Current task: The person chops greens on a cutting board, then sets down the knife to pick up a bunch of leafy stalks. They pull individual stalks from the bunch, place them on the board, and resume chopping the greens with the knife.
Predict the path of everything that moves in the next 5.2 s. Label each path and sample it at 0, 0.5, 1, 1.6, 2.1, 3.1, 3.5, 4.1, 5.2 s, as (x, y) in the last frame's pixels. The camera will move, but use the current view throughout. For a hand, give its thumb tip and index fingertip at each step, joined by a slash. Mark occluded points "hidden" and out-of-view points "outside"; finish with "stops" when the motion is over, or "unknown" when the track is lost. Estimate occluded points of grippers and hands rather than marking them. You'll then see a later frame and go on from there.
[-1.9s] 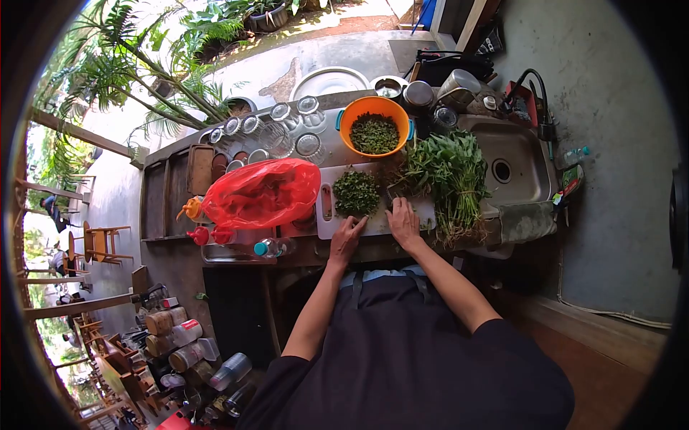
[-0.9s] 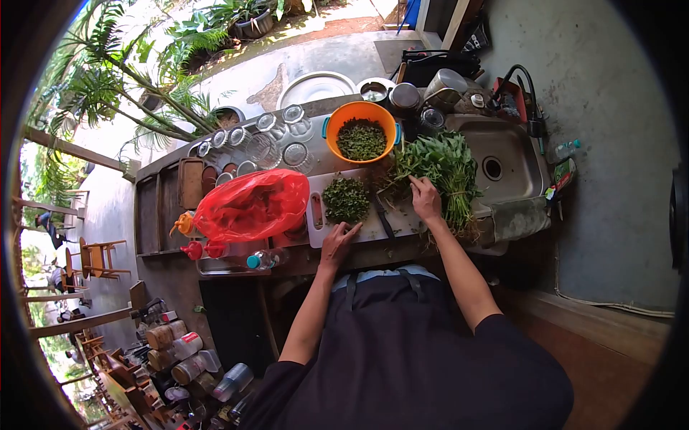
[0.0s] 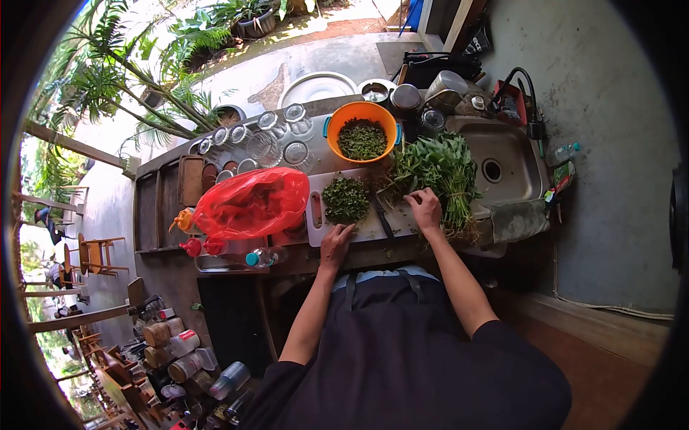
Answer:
black-handled kitchen knife: (382, 218) (384, 215) (384, 226) (368, 237) stops
right hand: (409, 195)/(411, 192) (383, 219)/(391, 213) (393, 232)/(396, 223) (387, 250)/(372, 234) (384, 249)/(366, 232) stops

